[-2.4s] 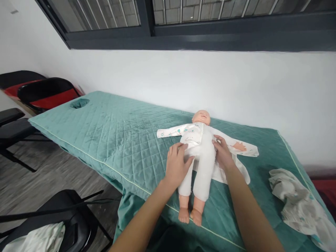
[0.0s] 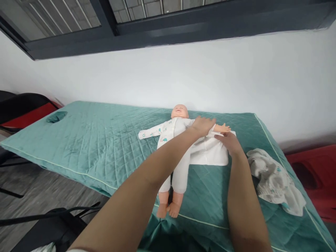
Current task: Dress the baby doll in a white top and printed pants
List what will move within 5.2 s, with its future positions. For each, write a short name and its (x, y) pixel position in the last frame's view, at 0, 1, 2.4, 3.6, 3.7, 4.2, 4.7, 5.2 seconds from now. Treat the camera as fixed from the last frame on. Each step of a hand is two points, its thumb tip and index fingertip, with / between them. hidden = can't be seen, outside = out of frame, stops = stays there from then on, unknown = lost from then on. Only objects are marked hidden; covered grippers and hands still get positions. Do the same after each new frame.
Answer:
baby doll: (177, 140) (177, 140) (179, 147) (174, 150) stops
white long-sleeved baby top: (182, 130) (184, 130) (194, 139) (175, 140) (175, 140) (175, 141) (180, 139) (181, 140)
left hand: (205, 129)/(212, 124) (208, 132)/(211, 127) (195, 131)/(195, 130) (157, 144)/(160, 142) (156, 153)/(159, 149) (161, 163)/(163, 153) (161, 163)/(163, 152) (156, 160)/(161, 153)
right hand: (213, 136)/(216, 135) (231, 124)/(225, 126) (202, 140)/(198, 125) (195, 139)/(194, 132) (193, 138)/(194, 130) (179, 136)/(182, 126) (193, 164)/(196, 156) (196, 165)/(199, 157)

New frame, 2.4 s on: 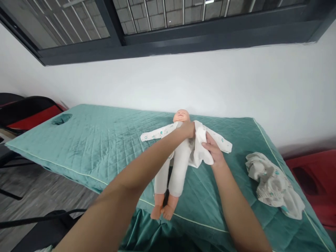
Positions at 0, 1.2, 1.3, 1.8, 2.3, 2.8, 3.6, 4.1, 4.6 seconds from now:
white long-sleeved baby top: (194, 141) (176, 143) (176, 143) (176, 143) (181, 142) (181, 143) stops
left hand: (195, 134)/(195, 133) (158, 146)/(161, 144) (157, 155)/(160, 151) (162, 165)/(164, 155) (162, 165)/(164, 154) (158, 162)/(163, 156) (154, 157)/(157, 154) (145, 133)/(149, 131) (140, 134)/(141, 132)
right hand: (202, 142)/(199, 129) (196, 142)/(194, 135) (194, 141)/(195, 133) (180, 138)/(183, 129) (194, 166)/(196, 159) (197, 167)/(199, 159) (206, 142)/(203, 144) (225, 140)/(225, 135) (225, 142)/(235, 137)

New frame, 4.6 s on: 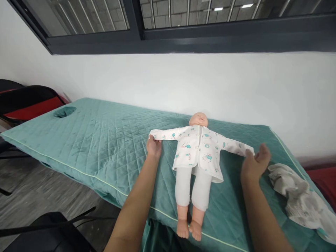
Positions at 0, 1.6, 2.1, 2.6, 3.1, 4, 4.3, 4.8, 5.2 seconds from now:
baby doll: (197, 157) (202, 148) stops
white long-sleeved baby top: (198, 147) (204, 140) (205, 140) (206, 139) (206, 138) (206, 143) stops
printed baby pants: (301, 200) (301, 200) (301, 200) (301, 200) (301, 200) (292, 187) (295, 188) (296, 188) (290, 229)
left hand: (152, 134)/(154, 132) (188, 134)/(191, 133) (187, 137)/(185, 135) (196, 162)/(198, 152) (185, 147)/(186, 148) (169, 163)/(169, 164) (184, 233)/(188, 238) outside outside

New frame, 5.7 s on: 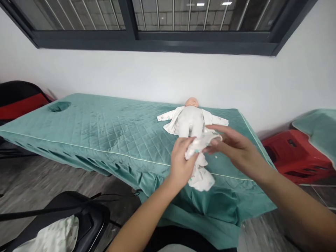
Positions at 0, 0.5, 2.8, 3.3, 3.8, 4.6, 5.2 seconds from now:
printed baby pants: (201, 157) (190, 135) (165, 133) (163, 136) (167, 137) (189, 135) (191, 148)
left hand: (200, 150)/(196, 137) (189, 108)/(190, 110) (165, 115)/(167, 119) (163, 119)/(165, 123) (171, 119)/(170, 121) (188, 122)/(184, 111) (196, 134)/(198, 133)
right hand: (211, 142)/(205, 128) (207, 119)/(206, 110) unknown

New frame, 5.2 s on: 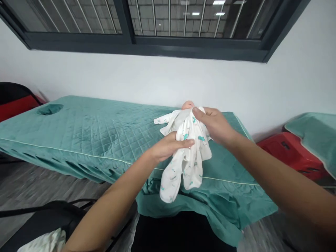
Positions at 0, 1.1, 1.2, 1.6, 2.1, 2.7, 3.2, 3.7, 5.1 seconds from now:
printed baby pants: (188, 153) (184, 145) (187, 146) (187, 155) (190, 161) (193, 163) (192, 164) (192, 166) (187, 164)
left hand: (193, 138)/(195, 136) (187, 136)/(191, 137) (189, 140)/(192, 138) (192, 146)/(194, 147) (190, 153)/(191, 156) (194, 154)/(195, 155) (193, 156)/(191, 156) (188, 162)/(190, 158) (186, 155)/(188, 152)
right hand: (194, 107)/(197, 121) (189, 128)/(185, 131) (193, 124)/(187, 126) (194, 147)/(189, 151) unknown

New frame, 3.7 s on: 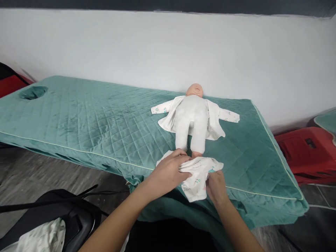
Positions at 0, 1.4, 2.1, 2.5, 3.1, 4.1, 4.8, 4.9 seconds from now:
printed baby pants: (195, 175) (190, 172) (192, 154) (190, 143) (181, 142) (184, 142) (188, 140) (187, 139)
left hand: (191, 173)/(194, 167) (189, 165)/(192, 157) (199, 132)/(197, 134) (196, 122)/(195, 123) (181, 128)/(182, 122) (183, 128)/(183, 126) (185, 133)/(186, 129) (183, 130)/(185, 126)
right hand: (203, 167)/(202, 165) (206, 163)/(203, 160) (211, 141)/(208, 138) (210, 130)/(207, 128) (182, 128)/(188, 129) (184, 126)/(185, 126) (188, 123)/(187, 122) (189, 123)/(185, 122)

